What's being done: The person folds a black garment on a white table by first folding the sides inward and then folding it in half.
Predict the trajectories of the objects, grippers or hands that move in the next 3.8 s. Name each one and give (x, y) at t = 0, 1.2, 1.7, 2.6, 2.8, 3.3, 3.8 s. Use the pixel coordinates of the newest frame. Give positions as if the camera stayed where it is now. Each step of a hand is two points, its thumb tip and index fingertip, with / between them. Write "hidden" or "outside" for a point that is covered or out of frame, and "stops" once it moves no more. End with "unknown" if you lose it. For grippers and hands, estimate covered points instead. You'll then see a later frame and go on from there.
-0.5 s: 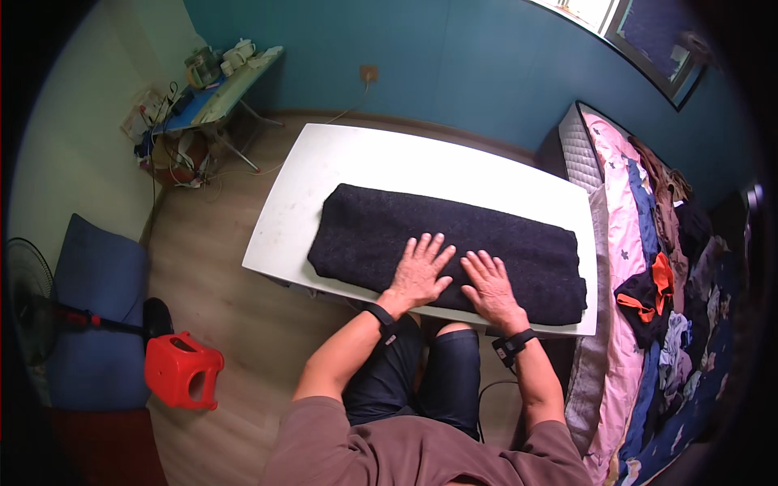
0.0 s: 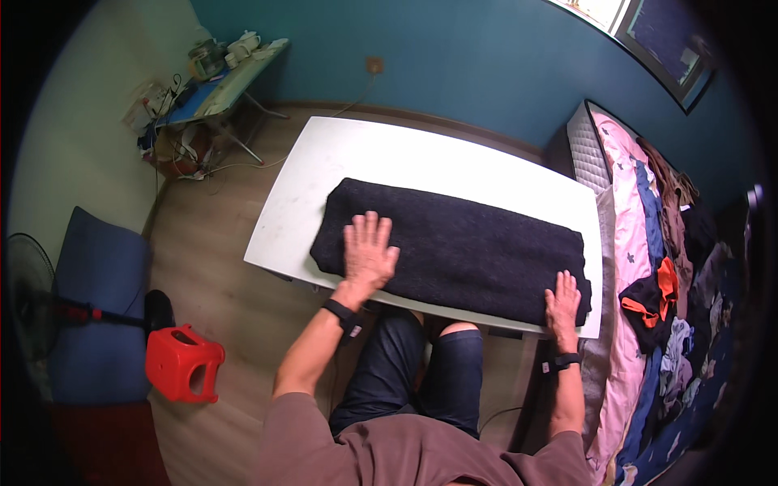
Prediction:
left hand: (394, 250)/(385, 220) (453, 248)/(451, 217) (386, 213)/(374, 189) (389, 195)/(373, 176) (461, 233)/(454, 205) (405, 223)/(396, 192) (462, 277)/(459, 243)
right hand: (547, 294)/(561, 274) (472, 252)/(475, 225) (560, 270)/(570, 252) (549, 246)/(560, 229) (505, 240)/(512, 217) (536, 269)/(543, 244) (481, 279)/(485, 249)

